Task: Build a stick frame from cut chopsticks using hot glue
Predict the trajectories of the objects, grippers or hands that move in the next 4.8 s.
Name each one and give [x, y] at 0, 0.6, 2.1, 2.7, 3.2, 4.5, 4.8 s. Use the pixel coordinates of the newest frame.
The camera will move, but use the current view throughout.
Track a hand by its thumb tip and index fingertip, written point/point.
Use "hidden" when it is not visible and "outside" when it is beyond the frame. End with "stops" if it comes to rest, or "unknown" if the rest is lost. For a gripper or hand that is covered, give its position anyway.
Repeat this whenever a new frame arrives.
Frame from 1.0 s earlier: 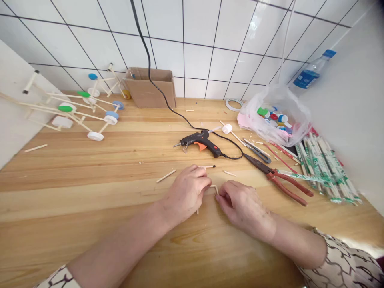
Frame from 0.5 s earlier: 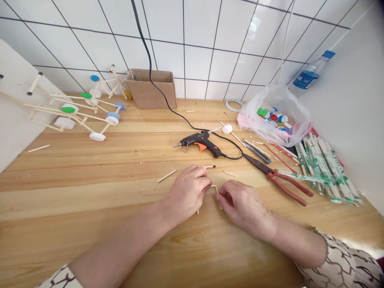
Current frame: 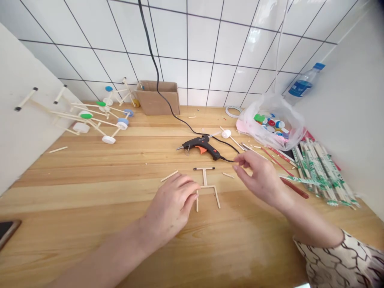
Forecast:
white bottle cap: [226, 134] [227, 134] [257, 158] [250, 155] stops
left hand: [195, 190]/[200, 195] [188, 203]/[195, 204] [199, 181]/[204, 186] [204, 183]/[209, 188] [203, 184]/[211, 188] [205, 184]/[212, 187] [207, 186]/[212, 189]
right hand: [236, 166]/[235, 166] [225, 138]/[222, 131] [254, 163]/[252, 164] [219, 207]/[220, 201] [220, 204]/[217, 200] [220, 204]/[219, 199] [219, 202]/[222, 203]

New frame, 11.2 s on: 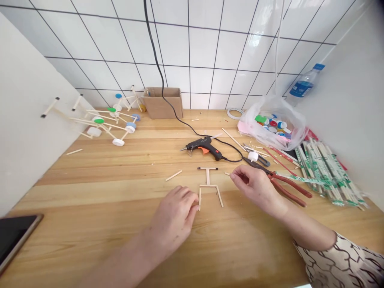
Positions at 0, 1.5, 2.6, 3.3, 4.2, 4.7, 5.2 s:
black hot glue gun: [203, 145] [203, 145] [203, 145] [203, 145] [203, 145] [203, 145] [206, 130]
right hand: [232, 174]/[235, 181] [227, 199]/[226, 205] [228, 199]/[226, 205] [227, 200]/[227, 205] [229, 189]/[228, 195] [214, 150]/[217, 148] [212, 145]/[213, 142]

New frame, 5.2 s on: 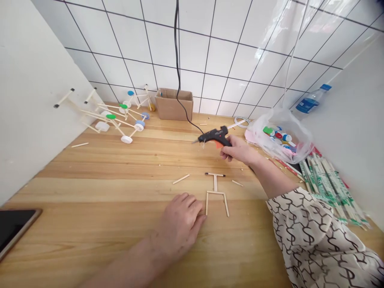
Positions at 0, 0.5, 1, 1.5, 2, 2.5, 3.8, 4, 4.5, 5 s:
black hot glue gun: [217, 136] [252, 154] [247, 180] [249, 171] [251, 179] [241, 190] [241, 190] stops
right hand: [221, 152]/[222, 149] [256, 165]/[252, 167] [254, 196]/[248, 188] [255, 189]/[247, 183] [252, 197]/[248, 192] [245, 203]/[247, 204] [245, 203]/[254, 207] [245, 203]/[252, 206] [245, 203]/[247, 202] [244, 204]/[246, 205]

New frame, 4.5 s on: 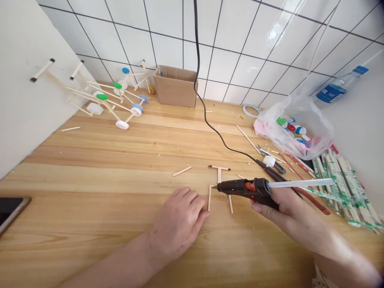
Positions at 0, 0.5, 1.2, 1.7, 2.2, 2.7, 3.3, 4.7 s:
black hot glue gun: [250, 189] [249, 191] [248, 191] [252, 177] [263, 143] [230, 139] [222, 144] [222, 144]
left hand: [204, 208]/[202, 216] [205, 206]/[202, 215] [205, 206]/[202, 215] [204, 207]/[202, 216] [204, 206]/[202, 214] [204, 208]/[202, 216] [203, 207]/[203, 214] [206, 206]/[216, 182]
right hand: [254, 202]/[255, 200] [252, 203]/[253, 203] [251, 203]/[252, 203] [254, 191]/[250, 189] [268, 157]/[264, 156] [232, 147]/[232, 148] [233, 161]/[231, 155] [235, 216]/[230, 198]

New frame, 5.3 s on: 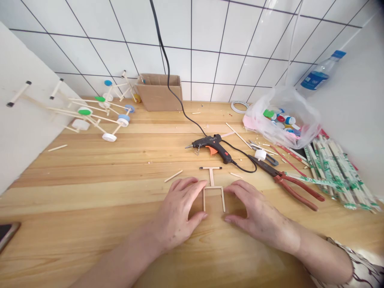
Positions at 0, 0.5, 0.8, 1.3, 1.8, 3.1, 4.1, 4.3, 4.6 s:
right hand: [228, 214]/[223, 195] [226, 209]/[225, 195] [229, 209]/[223, 195] [229, 208]/[225, 192] [227, 206]/[222, 186] [230, 208]/[221, 189] [229, 207]/[220, 186] [229, 207]/[221, 187] [231, 203]/[221, 188]

